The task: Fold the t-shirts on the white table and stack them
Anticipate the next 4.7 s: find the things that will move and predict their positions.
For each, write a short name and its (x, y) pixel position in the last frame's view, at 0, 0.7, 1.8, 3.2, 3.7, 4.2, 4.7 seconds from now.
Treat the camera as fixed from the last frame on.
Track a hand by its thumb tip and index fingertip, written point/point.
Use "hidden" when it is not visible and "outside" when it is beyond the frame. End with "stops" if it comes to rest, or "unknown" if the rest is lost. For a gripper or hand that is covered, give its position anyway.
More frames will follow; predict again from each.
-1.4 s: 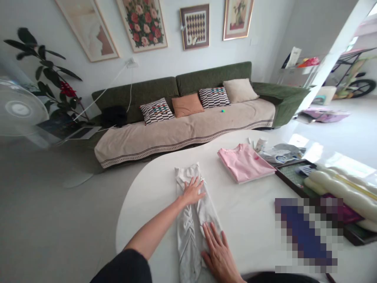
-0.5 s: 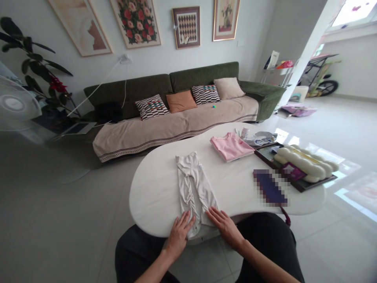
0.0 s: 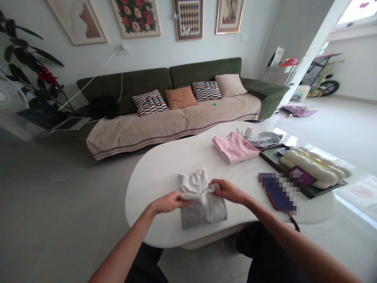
small white leggings: (201, 200) (199, 192) (202, 218) (234, 142) (234, 145) (234, 148) (232, 148)
left hand: (189, 205)/(192, 207) (178, 180)/(176, 178) (187, 215)/(191, 212) (200, 201)/(200, 191) (200, 200)/(201, 190) (215, 162)/(217, 157) (220, 135)/(221, 137)
right hand: (216, 194)/(210, 190) (202, 173)/(201, 164) (223, 241)/(209, 224) (243, 150)/(244, 149) unknown

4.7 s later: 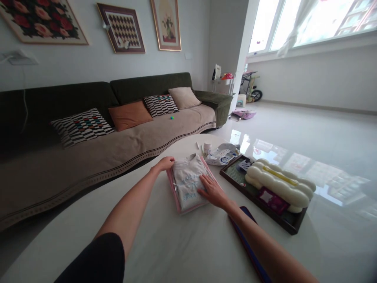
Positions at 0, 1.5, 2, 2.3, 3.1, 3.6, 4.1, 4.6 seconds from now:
stack of folded pink and white shirts: (190, 186) outside outside outside stops
white t-shirt with colorful print: hidden (63, 260) outside outside hidden hidden outside (155, 278)
left hand: (172, 164)/(175, 165) outside/(44, 279) outside outside unknown
right hand: (199, 191)/(199, 177) outside outside outside unknown

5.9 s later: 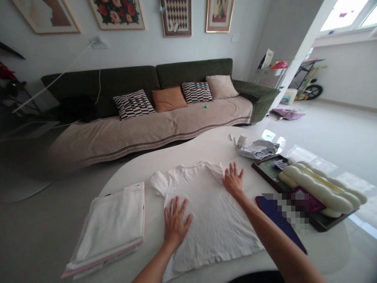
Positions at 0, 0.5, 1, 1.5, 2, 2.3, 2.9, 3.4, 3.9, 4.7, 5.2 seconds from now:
white t-shirt with colorful print: (206, 212) (205, 213) (206, 213) (205, 208) (213, 203) (208, 205) (206, 210) (206, 210) (206, 210) (205, 214) (206, 214)
right hand: (225, 176)/(225, 171) (216, 175)/(217, 170) (225, 173)/(227, 165) (210, 177)/(211, 167) (200, 196)/(202, 184) (197, 201)/(199, 186) (214, 235)/(214, 213) (223, 227)/(227, 209) (192, 252)/(192, 228) (194, 271)/(190, 244) (194, 271)/(191, 244)

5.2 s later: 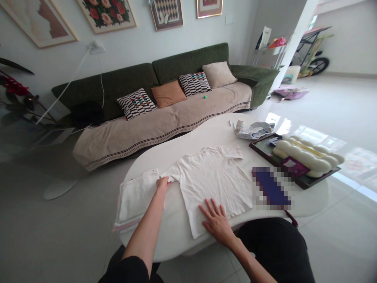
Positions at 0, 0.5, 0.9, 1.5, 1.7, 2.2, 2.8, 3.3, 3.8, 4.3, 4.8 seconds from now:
white t-shirt with colorful print: (211, 185) (211, 185) (210, 185) (211, 185) (211, 185) (211, 185) (209, 184) (210, 182) (213, 181) (221, 180) (222, 178)
left hand: (166, 173)/(166, 173) (168, 174)/(168, 173) (168, 176)/(165, 172) (192, 175)/(187, 168) (194, 174)/(188, 167) (192, 174)/(186, 166) (169, 168)/(166, 165) (167, 168)/(166, 167) (166, 169)/(163, 169) (190, 151)/(189, 151) (189, 151)/(188, 148)

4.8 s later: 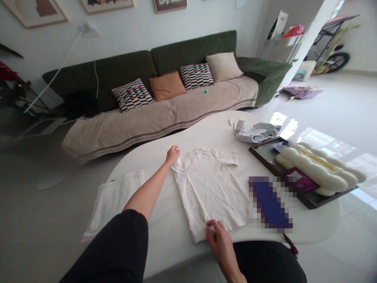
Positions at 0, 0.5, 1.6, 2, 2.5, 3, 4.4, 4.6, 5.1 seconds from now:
white t-shirt with colorful print: (211, 190) (209, 189) (198, 198) (206, 197) (202, 200) (193, 202) (190, 200) (190, 200) (190, 210)
left hand: (179, 153)/(179, 149) (172, 163)/(174, 160) (194, 165)/(194, 160) (231, 165)/(228, 161) (187, 159)/(190, 157) (176, 167)/(173, 160) (205, 215)/(202, 191) (193, 262)/(201, 231) (174, 245)/(185, 236)
right hand: (210, 229)/(207, 228) (191, 239)/(187, 217) (227, 211)/(224, 204) (239, 211)/(242, 206) (235, 217)/(230, 210) (224, 241)/(207, 220) (213, 241)/(212, 211) (223, 247)/(211, 223) (223, 226)/(213, 227)

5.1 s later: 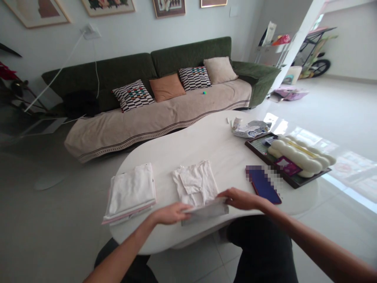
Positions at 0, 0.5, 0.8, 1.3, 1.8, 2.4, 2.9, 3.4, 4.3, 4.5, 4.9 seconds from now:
white t-shirt with colorful print: (199, 191) (196, 183) (196, 183) (195, 183) (200, 183) (204, 187) (205, 182) (211, 161) (218, 139) stops
left hand: (188, 216)/(196, 210) (178, 171)/(177, 170) (177, 172)/(176, 170) (179, 174)/(174, 173) (184, 175)/(185, 176) (187, 188)/(185, 178) (195, 188)/(193, 175) (189, 173)/(189, 165) (189, 173)/(189, 167) (178, 171)/(180, 166) (117, 188)/(116, 184)
right hand: (226, 201)/(218, 202) (206, 164)/(206, 165) (204, 165)/(203, 160) (188, 181)/(188, 168) (182, 189)/(185, 173) (216, 175)/(217, 166) (198, 194)/(200, 178) (201, 172)/(203, 160) (201, 181)/(200, 175) (206, 211)/(202, 199) (209, 218)/(203, 202)

